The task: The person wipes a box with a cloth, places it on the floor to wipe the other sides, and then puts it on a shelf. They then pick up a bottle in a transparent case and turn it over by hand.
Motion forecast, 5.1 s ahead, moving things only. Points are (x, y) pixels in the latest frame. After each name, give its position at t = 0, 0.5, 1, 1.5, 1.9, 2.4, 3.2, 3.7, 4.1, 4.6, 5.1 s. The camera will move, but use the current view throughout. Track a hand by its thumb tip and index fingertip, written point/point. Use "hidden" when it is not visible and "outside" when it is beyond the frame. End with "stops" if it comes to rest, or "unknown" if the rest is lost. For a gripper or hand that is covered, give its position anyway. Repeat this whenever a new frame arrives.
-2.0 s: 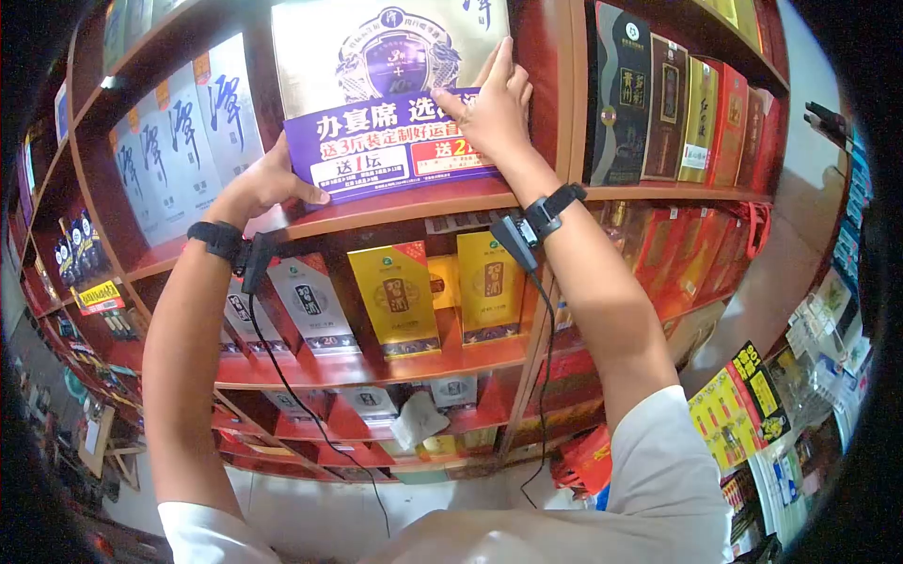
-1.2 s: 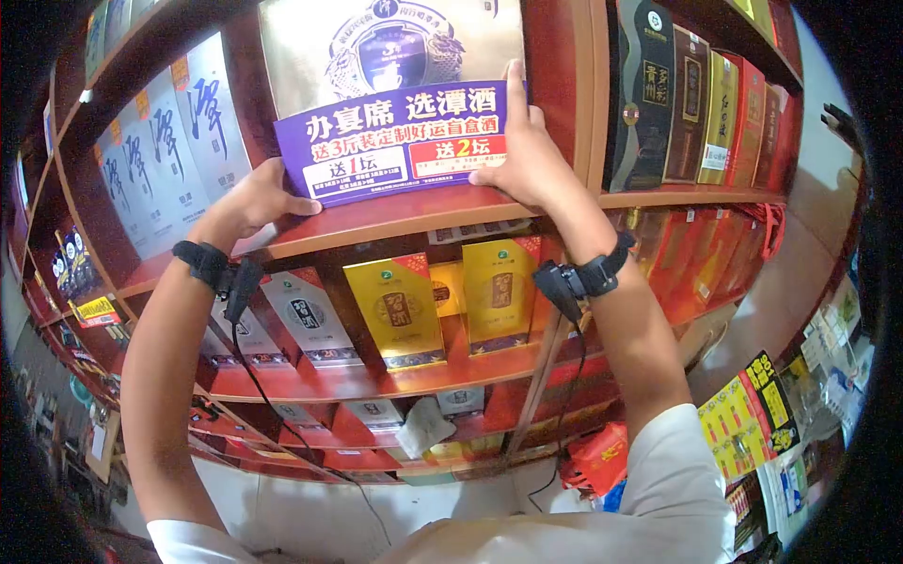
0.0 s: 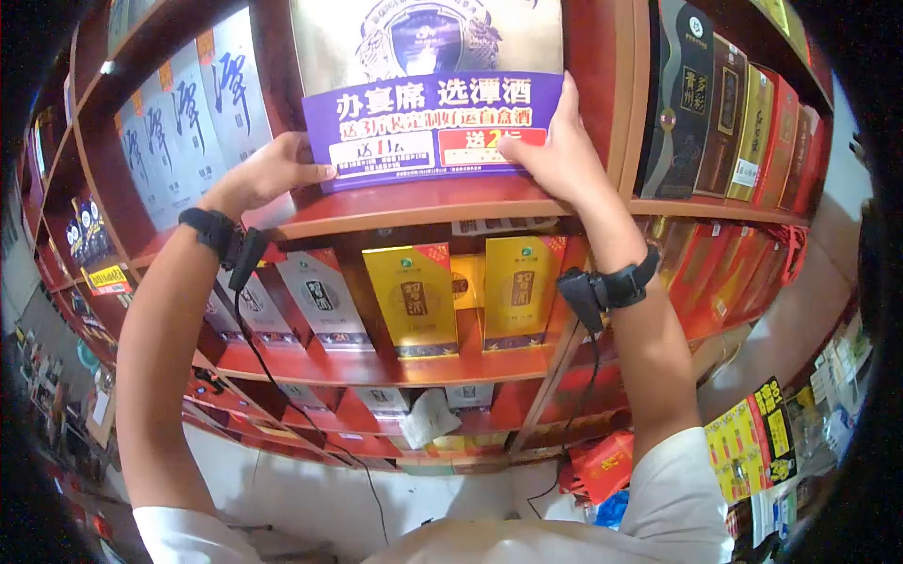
gold liquor box with purple banner: (430, 73) (427, 47) (412, 66) (423, 79) (437, 63) (440, 61) (446, 58) (469, 82) stops
left hand: (337, 170)/(337, 152) (362, 159)/(362, 136) (358, 184)/(339, 162) (364, 164)/(353, 148) (356, 136)/(335, 133) (363, 155)/(343, 126) (364, 160)/(338, 126) (303, 408)/(298, 391) (322, 554)/(293, 539) outside/(526, 559) (539, 444)/(533, 439)
right hand: (514, 138)/(564, 77) (271, 95)/(278, 80) (300, 68)/(313, 54) (288, 74)/(309, 57) (448, 128)/(468, 75) (491, 164)/(559, 135) (510, 157)/(528, 145) (655, 418)/(654, 419) (767, 502)/(766, 502) unknown

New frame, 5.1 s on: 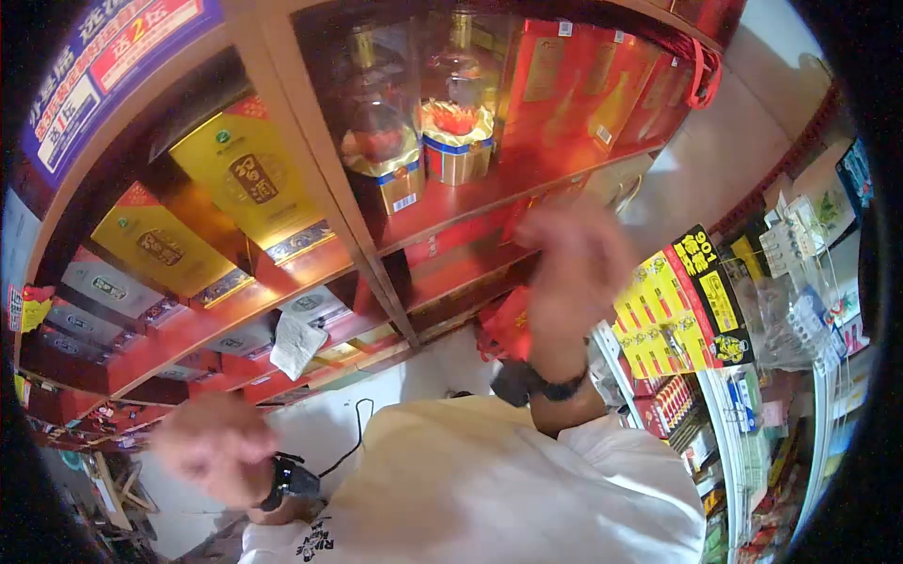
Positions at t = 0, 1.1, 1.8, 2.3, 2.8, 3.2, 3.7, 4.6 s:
liquor bottle in transparent case: (381, 127) (389, 111) (382, 101) (390, 112) (398, 116) (397, 121) (395, 122) (420, 151)
left hand: (217, 456)/(218, 443) (398, 388)/(398, 374) (403, 406)/(403, 394) (397, 405)/(397, 394) (415, 409)/(416, 396) (411, 415)/(412, 402) (408, 420)/(410, 409) (421, 396)/(414, 376)
right hand: (536, 235)/(544, 217) (373, 162)/(443, 108) (368, 167)/(439, 110) (377, 180)/(449, 119) (379, 187)/(458, 129) (381, 191)/(460, 136) (379, 195)/(454, 136) (399, 233)/(471, 162)

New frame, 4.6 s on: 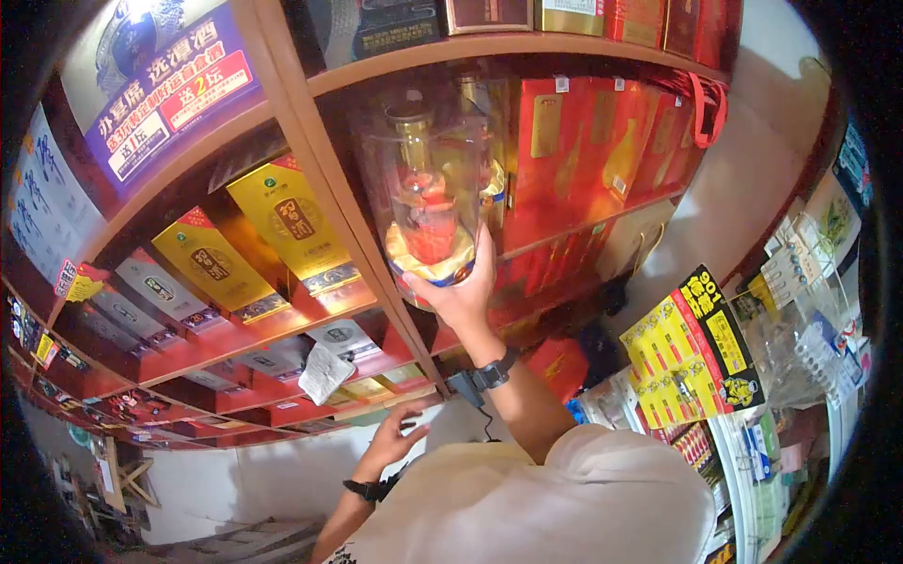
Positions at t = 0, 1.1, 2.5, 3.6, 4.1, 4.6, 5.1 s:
liquor bottle in transparent case: (426, 204) (482, 314) (264, 399) (212, 422) (224, 422) (211, 415) (207, 402)
left hand: (428, 427)/(425, 409) (384, 366)/(425, 329) (213, 441)/(221, 418) (164, 461)/(171, 435) (192, 456)/(198, 433) (179, 443)/(190, 429) (178, 440)/(189, 422)
right hand: (409, 273)/(473, 215) (469, 415)/(473, 351) (340, 394)/(341, 331) (295, 425)/(306, 373) (269, 386)/(283, 347) (246, 396)/(256, 354) (228, 359)/(245, 326)

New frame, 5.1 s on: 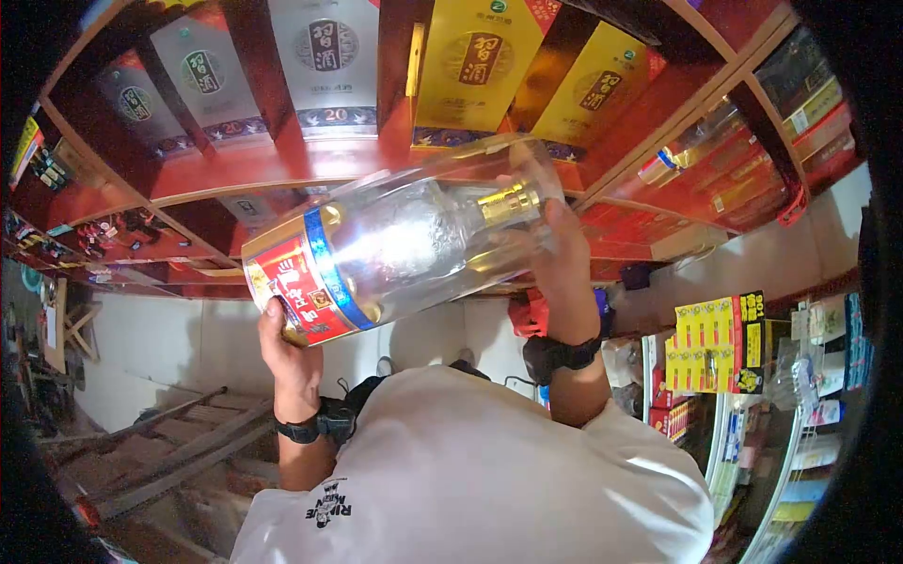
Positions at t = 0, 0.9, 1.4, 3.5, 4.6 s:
liquor bottle in transparent case: (398, 243) (438, 260) (541, 262) (778, 223) (719, 209)
left hand: (262, 302)/(282, 269) (293, 278)/(318, 251) (414, 263)/(433, 242) (699, 348)/(670, 248) (604, 320)/(573, 239)
right hand: (554, 196)/(521, 159) (594, 246)/(570, 194) (661, 260)/(631, 225) unknown

